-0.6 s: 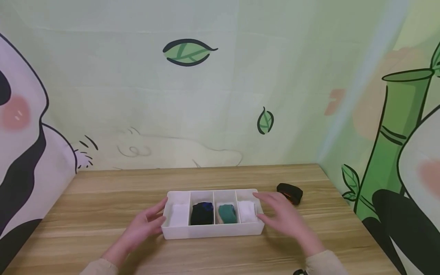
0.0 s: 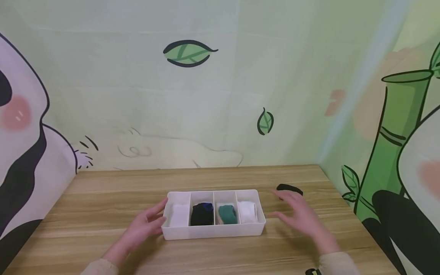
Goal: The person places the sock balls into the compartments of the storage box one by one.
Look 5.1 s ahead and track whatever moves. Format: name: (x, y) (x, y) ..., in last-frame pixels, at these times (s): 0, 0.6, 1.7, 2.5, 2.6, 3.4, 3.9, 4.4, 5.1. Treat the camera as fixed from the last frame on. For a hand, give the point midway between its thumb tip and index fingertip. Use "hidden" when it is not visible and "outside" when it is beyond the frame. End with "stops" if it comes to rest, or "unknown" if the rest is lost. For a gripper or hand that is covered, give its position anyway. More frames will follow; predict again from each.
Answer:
black sock ball with orange markings: (290, 189) (290, 189) (290, 194) (290, 192) (290, 192) (291, 194) (290, 192) (285, 190) (270, 189)
right hand: (266, 196) (278, 191) (283, 189) (282, 187) (282, 187) (282, 188) (282, 187) (278, 185) (263, 184)

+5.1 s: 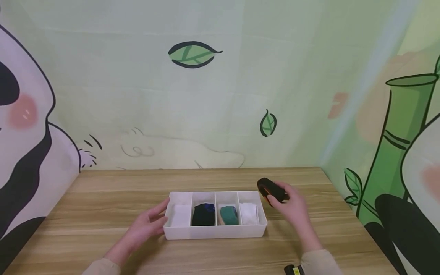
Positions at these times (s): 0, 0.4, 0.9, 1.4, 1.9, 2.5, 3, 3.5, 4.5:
black sock ball with orange markings: (272, 190) (257, 195) (236, 201) (222, 205) (210, 207) (197, 203) (189, 197) (183, 195) (180, 207)
right hand: (265, 185) (251, 190) (232, 196) (219, 200) (209, 200) (197, 197) (189, 192) (185, 189) (184, 198)

